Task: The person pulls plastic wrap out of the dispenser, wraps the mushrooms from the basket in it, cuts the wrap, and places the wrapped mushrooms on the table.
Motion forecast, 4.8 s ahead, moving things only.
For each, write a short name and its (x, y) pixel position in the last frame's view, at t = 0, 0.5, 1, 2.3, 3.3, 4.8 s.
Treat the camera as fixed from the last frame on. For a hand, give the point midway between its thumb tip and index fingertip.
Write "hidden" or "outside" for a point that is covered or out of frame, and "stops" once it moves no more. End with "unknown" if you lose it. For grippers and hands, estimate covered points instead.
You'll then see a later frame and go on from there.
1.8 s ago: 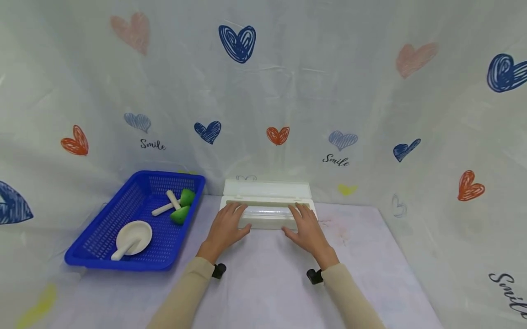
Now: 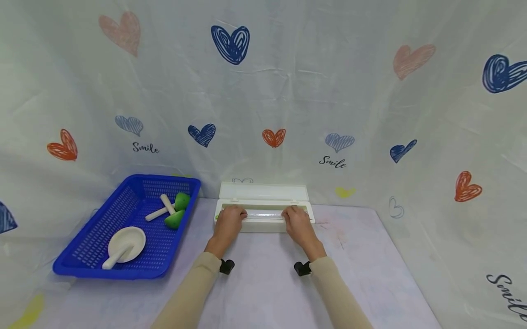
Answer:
clear plastic wrap: (264, 216) (263, 216) (265, 216) (267, 216) (269, 219) (273, 223)
left hand: (243, 218) (242, 217) (243, 217) (242, 217) (241, 226) (242, 229)
right hand: (281, 217) (282, 219) (283, 216) (289, 217) (292, 225) (301, 229)

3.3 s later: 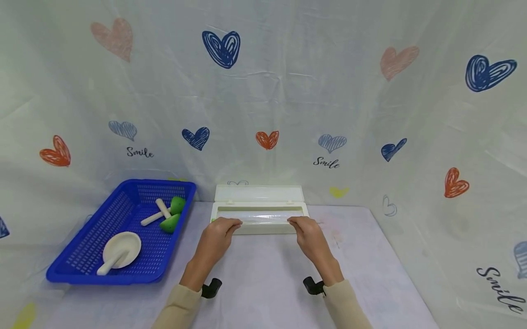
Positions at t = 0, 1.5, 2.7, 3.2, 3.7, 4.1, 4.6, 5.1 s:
clear plastic wrap: (264, 219) (267, 223) (264, 255) (261, 258) (260, 257) (260, 258) stops
left hand: (236, 228) (237, 230) (235, 288) (234, 300) (223, 293) (217, 295) (218, 298) (191, 262)
right hand: (287, 225) (296, 229) (290, 285) (287, 290) (293, 284) stops

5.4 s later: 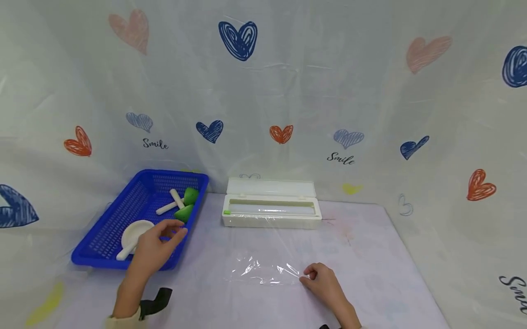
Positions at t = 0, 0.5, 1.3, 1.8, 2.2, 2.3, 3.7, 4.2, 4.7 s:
red-capped toy mushroom: (133, 237) (133, 237) (140, 238) (146, 236) (148, 221) (155, 217) (265, 221) (283, 240) (283, 245)
left hand: (179, 230) (130, 218) (124, 244) (129, 247) (131, 233) (136, 230) (247, 229) (267, 245) (268, 251)

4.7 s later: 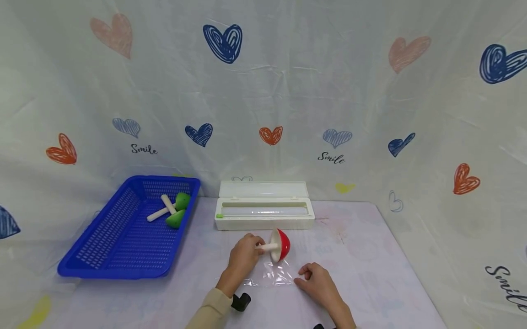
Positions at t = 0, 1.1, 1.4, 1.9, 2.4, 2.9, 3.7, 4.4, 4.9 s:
clear plastic wrap: (266, 263) (270, 261) (269, 258) (267, 252) (262, 243) (262, 242) (253, 251) (253, 244) (259, 237)
left hand: (262, 253) (264, 251) (263, 252) (262, 252) (263, 253) (263, 252) (227, 277) (227, 261) (244, 228)
right hand: (296, 282) (303, 278) (303, 276) (305, 260) (296, 242) (286, 236) (278, 241) stops

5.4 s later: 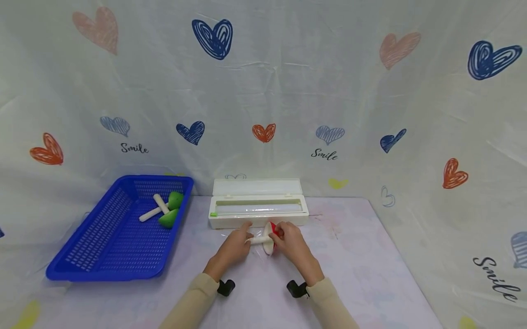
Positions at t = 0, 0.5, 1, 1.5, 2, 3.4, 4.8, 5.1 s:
red-capped toy mushroom: (268, 238) (268, 236) (268, 235) (269, 226) (271, 223) stops
clear plastic wrap: (258, 235) (257, 234) (257, 233) (257, 226) (258, 223) stops
right hand: (270, 236) (277, 235) (279, 238) (274, 234) (271, 227) stops

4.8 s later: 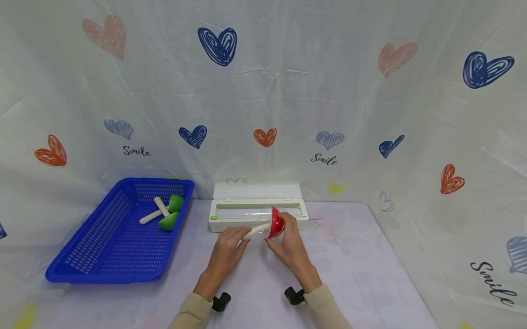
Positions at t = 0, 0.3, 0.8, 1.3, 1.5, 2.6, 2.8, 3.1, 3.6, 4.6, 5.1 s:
red-capped toy mushroom: (272, 225) (273, 225) (274, 225) (275, 226) (275, 226) (278, 231) (279, 229) (279, 230) (282, 227) (275, 251) (270, 246)
clear plastic wrap: (259, 223) (258, 223) (260, 222) (260, 224) (260, 224) (262, 231) (263, 229) (262, 230) (264, 227) (260, 244) (258, 240)
left hand: (247, 237) (247, 237) (248, 237) (248, 239) (248, 242) (250, 246) (250, 246) (250, 247) (253, 245) (252, 267) (246, 257)
right hand: (269, 229) (270, 230) (271, 229) (272, 230) (273, 232) (277, 237) (277, 236) (277, 237) (280, 233) (274, 256) (268, 246)

